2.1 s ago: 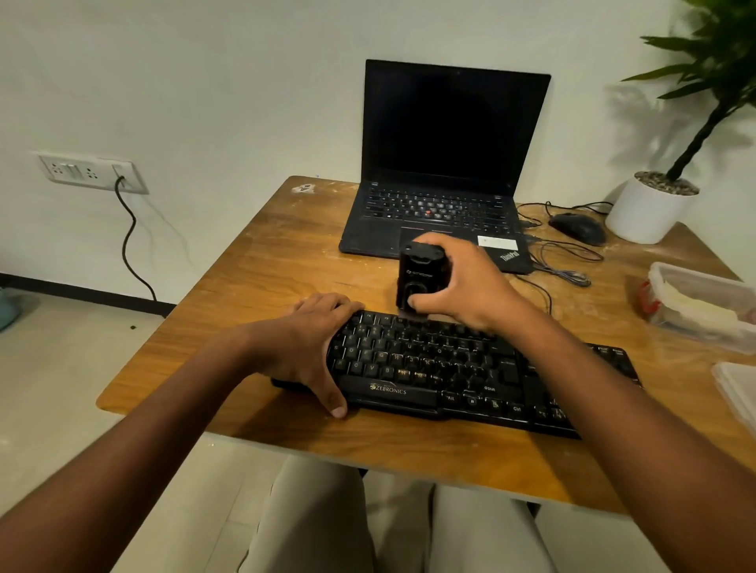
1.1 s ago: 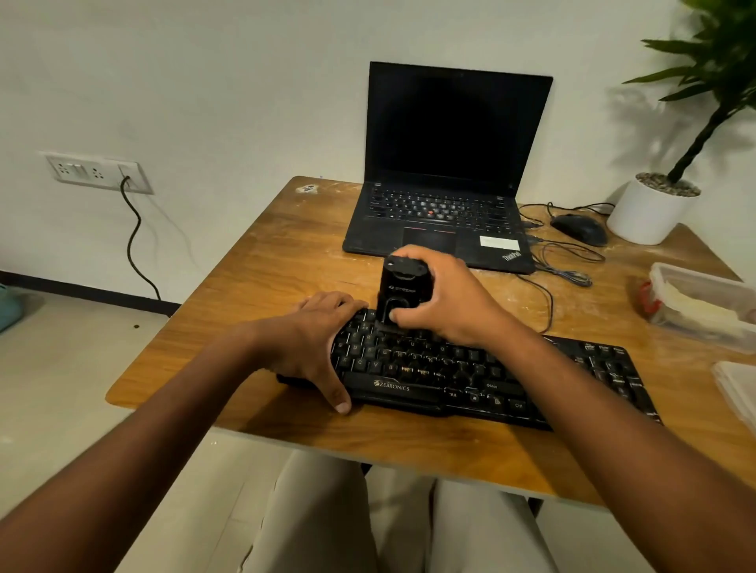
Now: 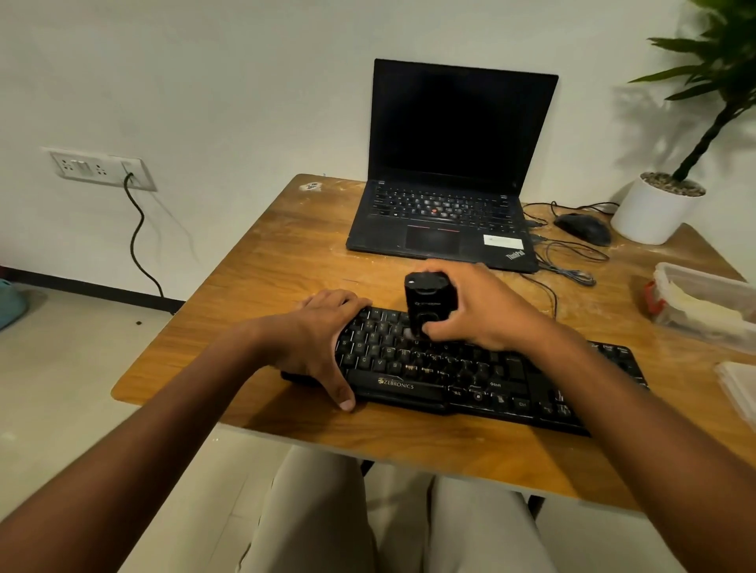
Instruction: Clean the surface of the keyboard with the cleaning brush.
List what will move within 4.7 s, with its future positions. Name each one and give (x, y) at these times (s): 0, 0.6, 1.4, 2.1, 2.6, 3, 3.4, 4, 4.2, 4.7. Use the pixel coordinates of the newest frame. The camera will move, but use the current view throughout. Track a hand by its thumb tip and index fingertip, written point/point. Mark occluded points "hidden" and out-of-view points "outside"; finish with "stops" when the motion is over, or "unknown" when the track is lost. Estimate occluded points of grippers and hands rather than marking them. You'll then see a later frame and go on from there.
black cleaning brush: (430, 306) (426, 294) (430, 307) (408, 290) (392, 308) (396, 306) (419, 298) (402, 314) (437, 307) (433, 307)
right hand: (424, 334)/(410, 286) (420, 322)/(407, 276) (424, 340)/(409, 291) (395, 318)/(391, 268) (380, 335)/(376, 290) (385, 333)/(379, 289) (405, 324)/(402, 277) (391, 342)/(385, 300) (430, 339)/(420, 299) (424, 339)/(415, 300)

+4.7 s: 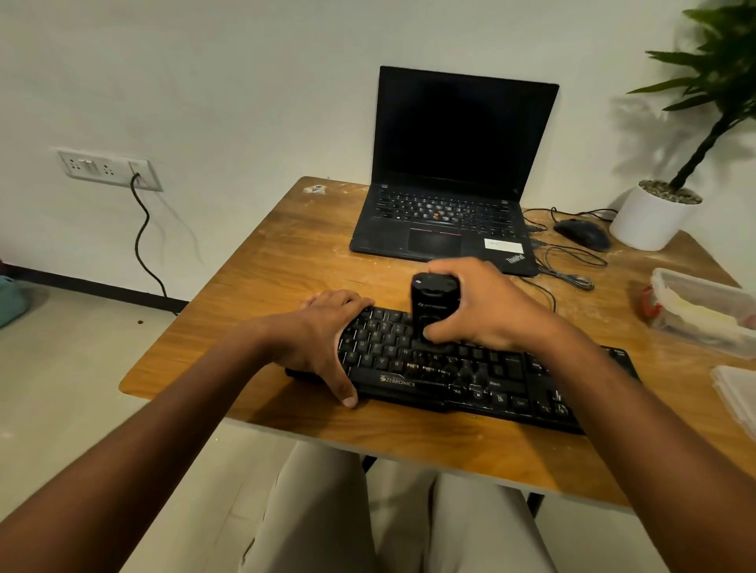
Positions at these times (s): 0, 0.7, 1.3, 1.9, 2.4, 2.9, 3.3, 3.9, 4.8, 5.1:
black cleaning brush: (435, 307) (401, 327) (428, 312) (397, 325) (415, 328) (409, 335) (404, 342) (441, 338) (412, 295) (399, 325)
right hand: (426, 337)/(418, 300) (393, 355)/(384, 324) (422, 342)/(414, 312) (390, 350)/(384, 320) (410, 357)/(404, 325) (402, 366)/(393, 332) (398, 375)/(390, 341) (439, 369)/(431, 339) (400, 320)/(395, 285) (390, 350)/(385, 319)

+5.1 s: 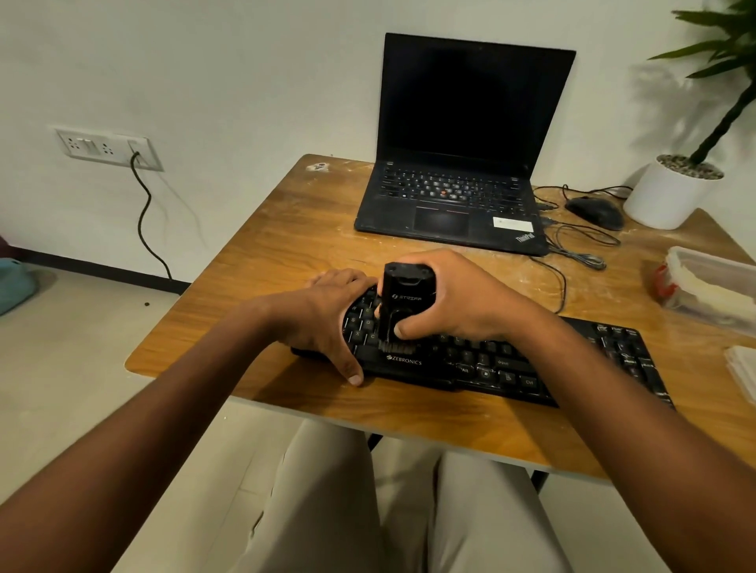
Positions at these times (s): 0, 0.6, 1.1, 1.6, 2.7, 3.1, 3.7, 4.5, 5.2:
black cleaning brush: (406, 304) (406, 299) (417, 286) (431, 268) (440, 266) (439, 267) (442, 263) (447, 290) (447, 293)
right hand: (397, 329)/(391, 298) (399, 324)/(393, 290) (407, 310)/(404, 278) (422, 292)/(419, 257) (427, 290)/(425, 251) (427, 293)/(424, 254) (429, 287)/(427, 246) (437, 317)/(429, 279) (437, 322)/(431, 283)

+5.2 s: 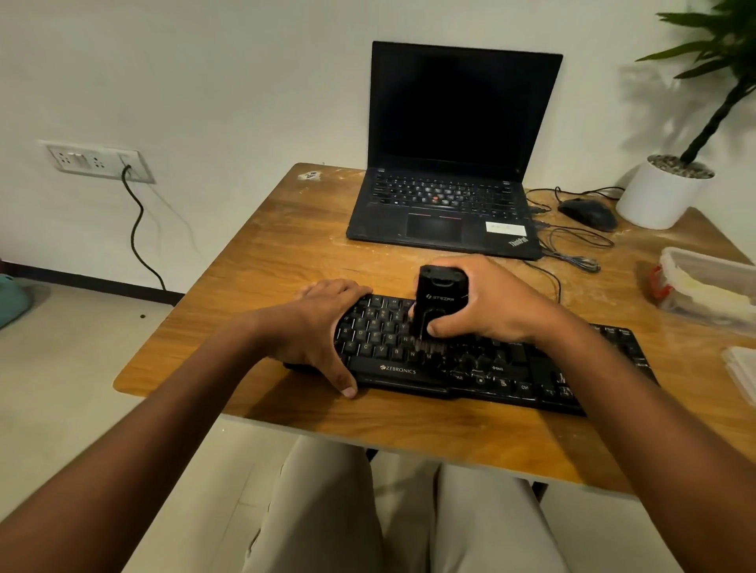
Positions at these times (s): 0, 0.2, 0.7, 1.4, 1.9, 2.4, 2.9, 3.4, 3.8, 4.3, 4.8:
black cleaning brush: (439, 302) (443, 272) (442, 287) (427, 330) (426, 327) (447, 327) (466, 324) (514, 319) (529, 287) (483, 282) (484, 293)
left hand: (353, 392)/(373, 282) (353, 392)/(374, 282) (354, 390)/(374, 282) (335, 391)/(366, 282) (328, 388)/(365, 284) (328, 385)/(366, 286) (328, 387)/(366, 286) (328, 387)/(367, 285) (406, 396)/(420, 283) (422, 402)/(434, 290) (420, 401)/(433, 293)
right hand: (430, 332)/(422, 293) (431, 296)/(427, 257) (429, 310)/(429, 275) (420, 360)/(407, 326) (419, 359)/(408, 326) (434, 359)/(424, 322) (451, 357)/(441, 316) (499, 349)/(494, 298) (510, 314)/(512, 266) (473, 308)/(466, 273) (474, 319)/(463, 283)

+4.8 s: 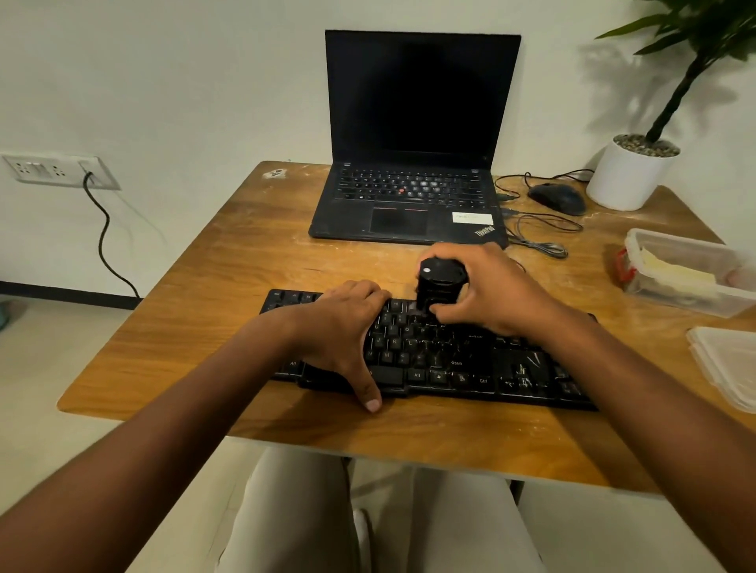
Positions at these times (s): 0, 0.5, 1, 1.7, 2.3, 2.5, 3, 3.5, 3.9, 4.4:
black cleaning brush: (439, 287) (447, 293) (451, 291) (451, 261) (441, 277) (470, 267) (464, 284) (475, 280) (463, 290) (472, 302)
right hand: (432, 315)/(417, 278) (439, 319)/(422, 284) (444, 319)/(426, 283) (441, 290)/(434, 249) (433, 304)/(422, 268) (461, 297)/(451, 257) (458, 312)/(448, 280) (471, 309)/(457, 273) (461, 321)/(443, 286) (462, 327)/(446, 289)

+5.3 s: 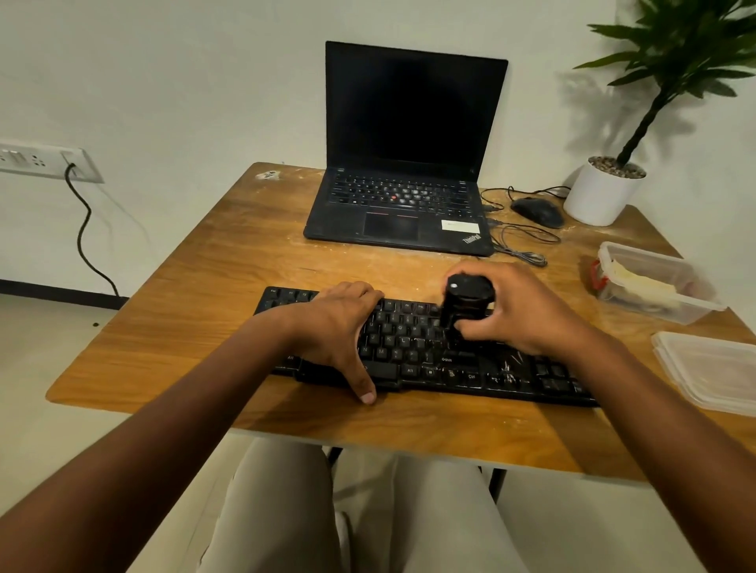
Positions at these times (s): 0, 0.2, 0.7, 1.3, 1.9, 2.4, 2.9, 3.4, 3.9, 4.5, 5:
black cleaning brush: (467, 307) (454, 278) (452, 268) (414, 280) (421, 289) (419, 297) (408, 291) (413, 289) (427, 283) (412, 295) (419, 302)
right hand: (457, 331)/(442, 293) (445, 303)/(442, 258) (449, 291)/(440, 258) (410, 305)/(405, 262) (415, 317)/(405, 270) (410, 322)/(399, 278) (402, 317)/(399, 273) (404, 315)/(399, 267) (418, 313)/(408, 263) (404, 322)/(393, 276) (407, 328)/(400, 281)

